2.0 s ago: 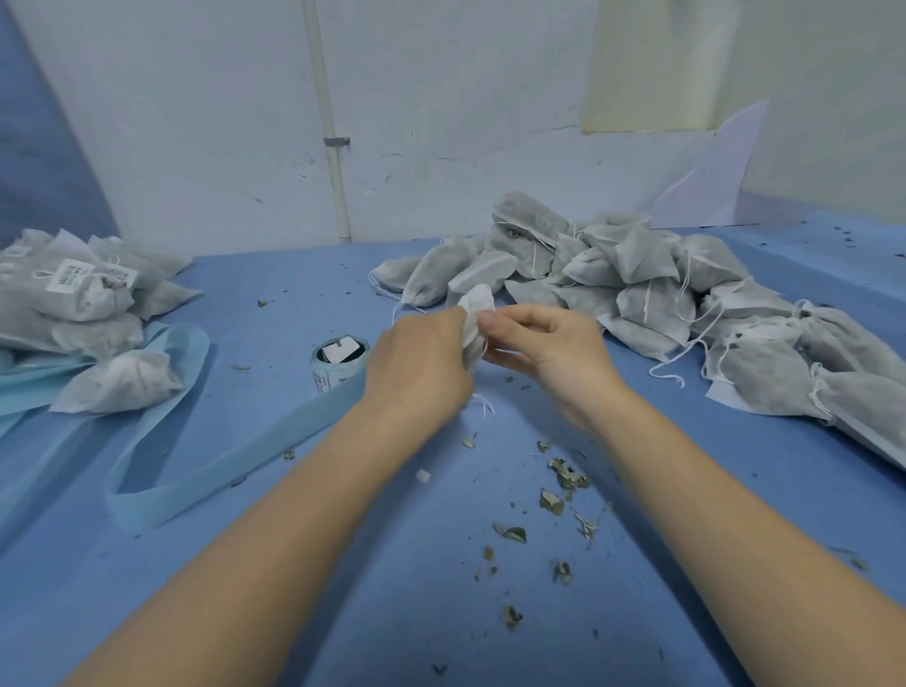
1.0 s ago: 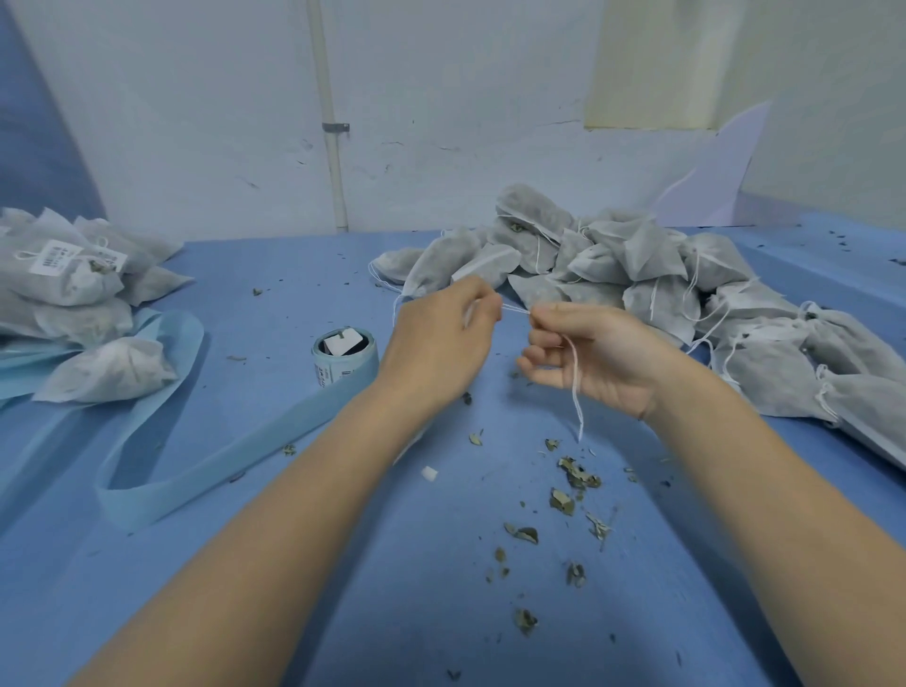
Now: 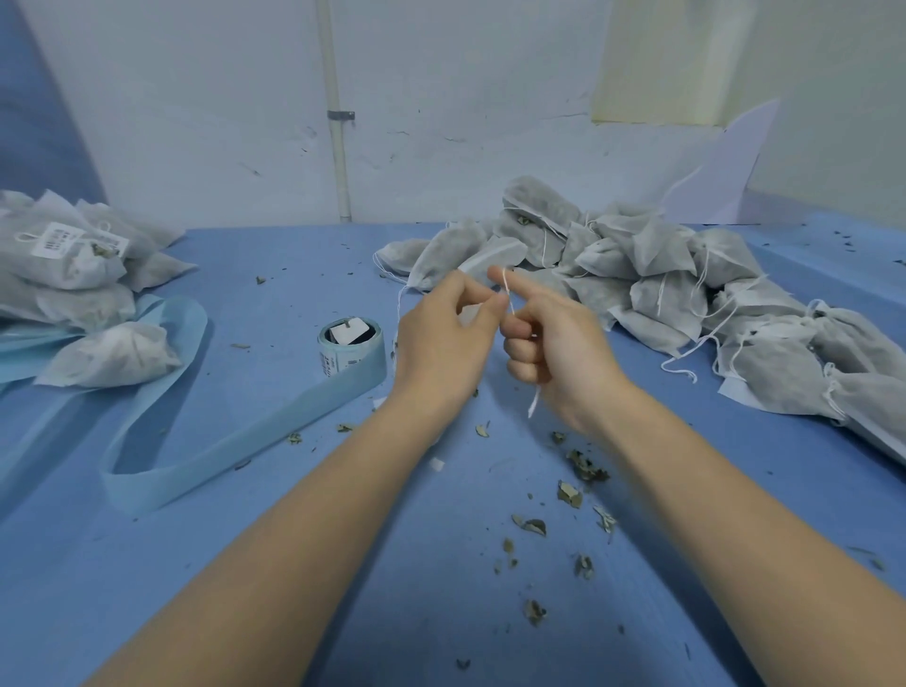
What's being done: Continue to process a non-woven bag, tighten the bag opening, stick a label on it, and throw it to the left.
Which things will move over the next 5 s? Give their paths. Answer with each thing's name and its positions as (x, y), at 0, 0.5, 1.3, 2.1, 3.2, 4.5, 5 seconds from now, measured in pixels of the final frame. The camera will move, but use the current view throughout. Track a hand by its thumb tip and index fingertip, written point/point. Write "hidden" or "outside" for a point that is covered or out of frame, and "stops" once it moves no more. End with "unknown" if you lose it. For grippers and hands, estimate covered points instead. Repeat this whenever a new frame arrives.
white non-woven drawstring bag: (385, 405) (389, 407) (389, 405) (384, 408) (366, 411) (517, 373) (492, 361)
left hand: (500, 291)/(499, 306) (485, 298)/(499, 312) (513, 320)/(511, 336) (482, 316)/(491, 317) (488, 291)/(499, 311) (513, 338)/(510, 344) (502, 305)/(521, 331)
right hand: (513, 314)/(485, 267) (507, 320)/(504, 299) (512, 339)/(536, 352) (503, 326)/(492, 324) (493, 295)/(478, 311) (573, 275)/(580, 296) (494, 331)/(496, 327)

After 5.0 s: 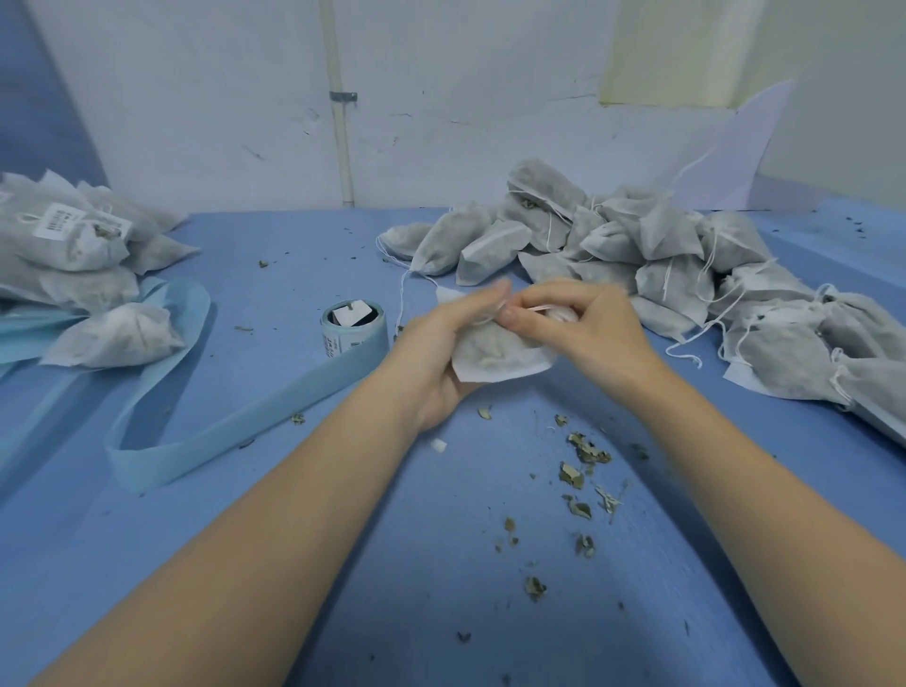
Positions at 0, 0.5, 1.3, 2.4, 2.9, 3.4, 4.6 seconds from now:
white non-woven drawstring bag: (495, 343) (394, 261) (346, 270) (353, 275) (359, 240) (414, 263) (471, 282)
label roll with blue backing strip: (353, 330) (358, 329) (365, 327) (373, 339) (363, 334) stops
white barcode label: hidden hidden hidden hidden (398, 274) (438, 254) (488, 276)
left hand: (506, 286)/(525, 314) (378, 259)/(386, 248) (308, 254)/(306, 245) (312, 263)/(310, 255) (369, 225)/(364, 215) (429, 246)/(438, 230) (484, 312)/(508, 266)
right hand: (498, 312)/(499, 309) (495, 265)/(484, 267) (318, 355)/(361, 315) (384, 339)/(400, 346) (383, 283)/(393, 279) (428, 252)/(442, 246) (460, 226)/(478, 234)

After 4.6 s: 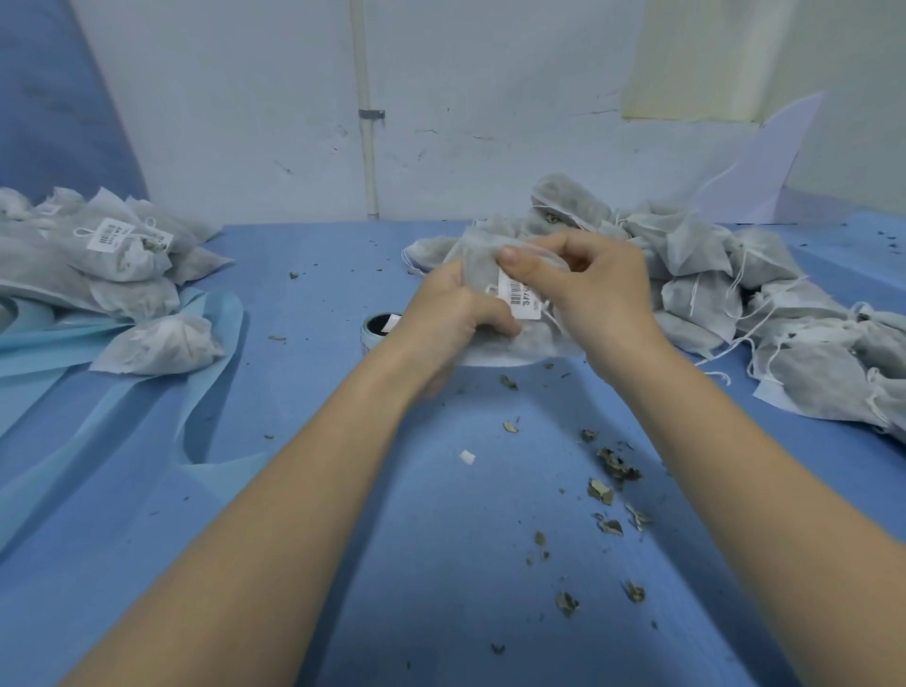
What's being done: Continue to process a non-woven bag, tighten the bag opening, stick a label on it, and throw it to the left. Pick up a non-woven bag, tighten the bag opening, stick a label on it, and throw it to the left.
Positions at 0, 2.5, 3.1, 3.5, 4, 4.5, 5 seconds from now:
white non-woven drawstring bag: (507, 300) hidden hidden (117, 325) stops
white non-woven drawstring bag: (692, 244) (719, 232) (641, 268) (577, 327) (584, 341) (616, 347) (605, 328)
left hand: (516, 328)/(540, 283) (673, 240)/(682, 254) (624, 255)/(602, 270) (591, 281)/(551, 255) (567, 303)/(473, 283) (654, 373)/(632, 323) (627, 348)/(616, 323)
right hand: (492, 245)/(510, 252) (739, 280)/(726, 267) (620, 296)/(599, 291) (623, 281)/(580, 304) (598, 319)/(594, 351) (624, 308)/(609, 342) (617, 306)/(607, 316)

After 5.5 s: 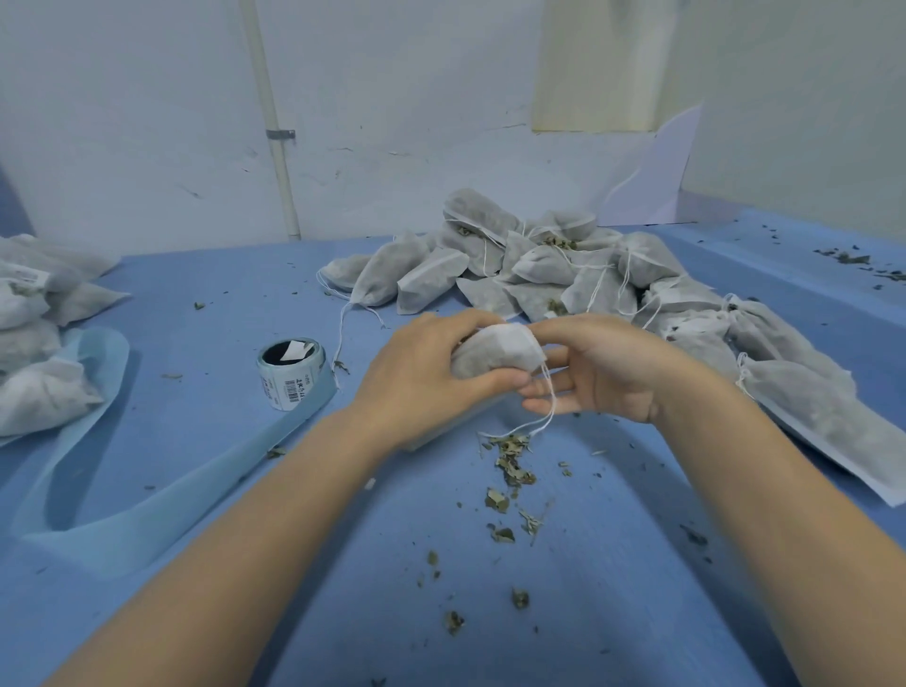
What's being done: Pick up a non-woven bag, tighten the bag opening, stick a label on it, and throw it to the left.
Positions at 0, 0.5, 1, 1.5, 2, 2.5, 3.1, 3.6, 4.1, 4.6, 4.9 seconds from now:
white non-woven drawstring bag: (488, 357) (437, 360) (414, 381) (350, 422) (379, 426) (407, 431) (424, 419) (413, 424) (418, 430) (334, 436) (334, 437)
left hand: (533, 374)/(520, 329) (481, 339)/(465, 298) (482, 305)/(482, 298) (442, 312)/(436, 352) (472, 309)/(463, 333) (457, 329)/(460, 334) (445, 330)/(449, 346) (420, 330)/(433, 339) (457, 342)/(466, 350) (436, 333)/(444, 347) (432, 335)/(441, 340)
right hand: (504, 343)/(493, 357) (492, 272)/(471, 270) (451, 242)/(451, 235) (510, 274)/(518, 264) (465, 295)/(455, 344) (487, 325)/(480, 324) (458, 365)/(415, 316) (439, 345)/(461, 335) (450, 346)/(466, 373) (456, 347)/(449, 350) (450, 350)/(445, 350)

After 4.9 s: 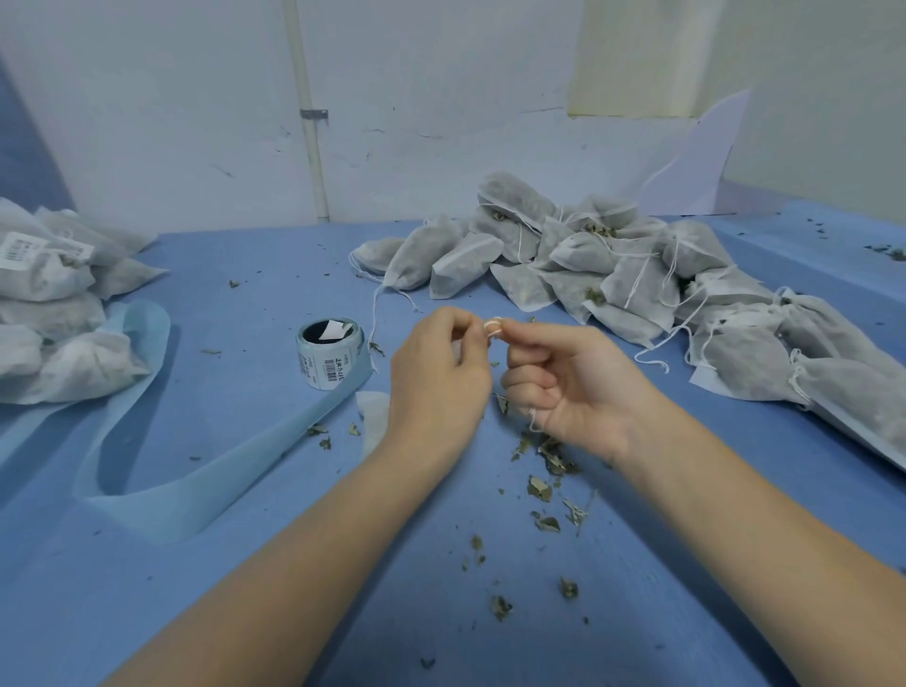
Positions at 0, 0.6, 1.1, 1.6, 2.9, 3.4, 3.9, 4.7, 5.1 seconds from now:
white non-woven drawstring bag: (377, 416) (369, 416) (472, 404) (489, 436) (471, 356) (310, 264) (328, 285) (336, 296) (336, 297)
left hand: (476, 318)/(485, 323) (491, 328)/(486, 326) (484, 312)/(497, 318) (461, 282)/(468, 286) (463, 327)/(466, 336) (271, 251)/(256, 257) (278, 259)/(271, 265) (285, 268)/(279, 277) (284, 268)/(277, 280)
right hand: (497, 333)/(491, 333) (499, 337)/(495, 343) (492, 313)/(487, 325) (493, 302)/(491, 309) (489, 321)/(486, 318) (370, 365)/(370, 313) (307, 373)/(333, 318) (348, 359)/(361, 346) (358, 362)/(358, 336)

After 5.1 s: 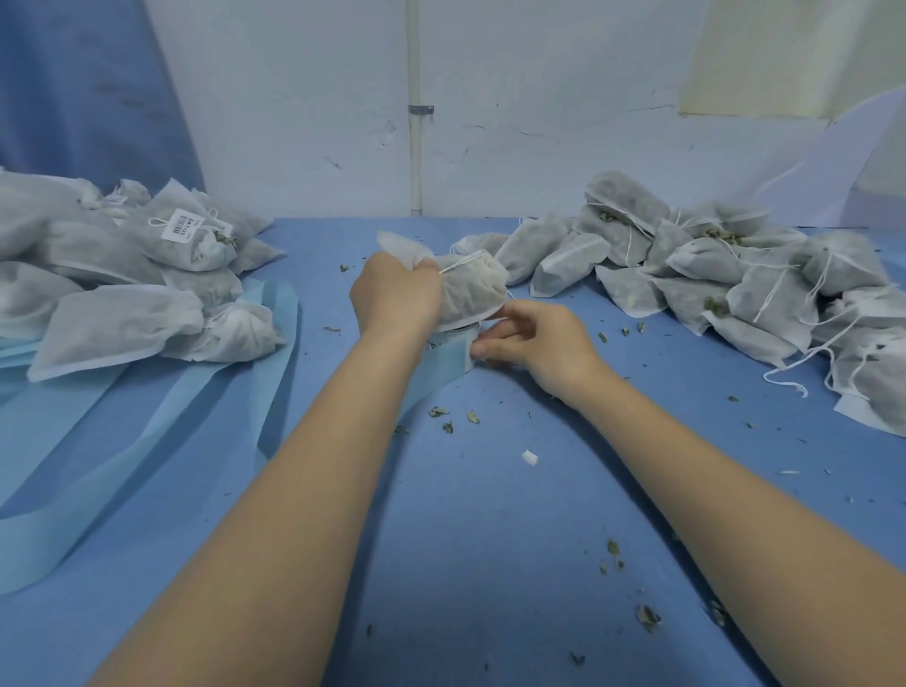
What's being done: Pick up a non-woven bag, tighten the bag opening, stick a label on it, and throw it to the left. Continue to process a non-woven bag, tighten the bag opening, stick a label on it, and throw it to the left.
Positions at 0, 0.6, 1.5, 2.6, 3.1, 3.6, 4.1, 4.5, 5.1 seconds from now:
white non-woven drawstring bag: (460, 286) (463, 287) (530, 279) (528, 271) hidden hidden hidden hidden hidden
white non-woven drawstring bag: (774, 299) (774, 299) (774, 299) (774, 299) (774, 299) (774, 299) (774, 299) (786, 289) (809, 269)
label roll with blue backing strip: (462, 348) (462, 349) hidden hidden hidden (447, 337) stops
white barcode label: (474, 351) (482, 350) (545, 271) (522, 260) hidden hidden hidden hidden hidden
left hand: (417, 255)/(407, 266) (421, 255)/(409, 265) (541, 258)/(534, 258) (508, 245)/(511, 257) unknown
right hand: (473, 352)/(476, 326) (474, 342)/(485, 337) (528, 269)/(548, 258) (531, 271)/(588, 235) unknown

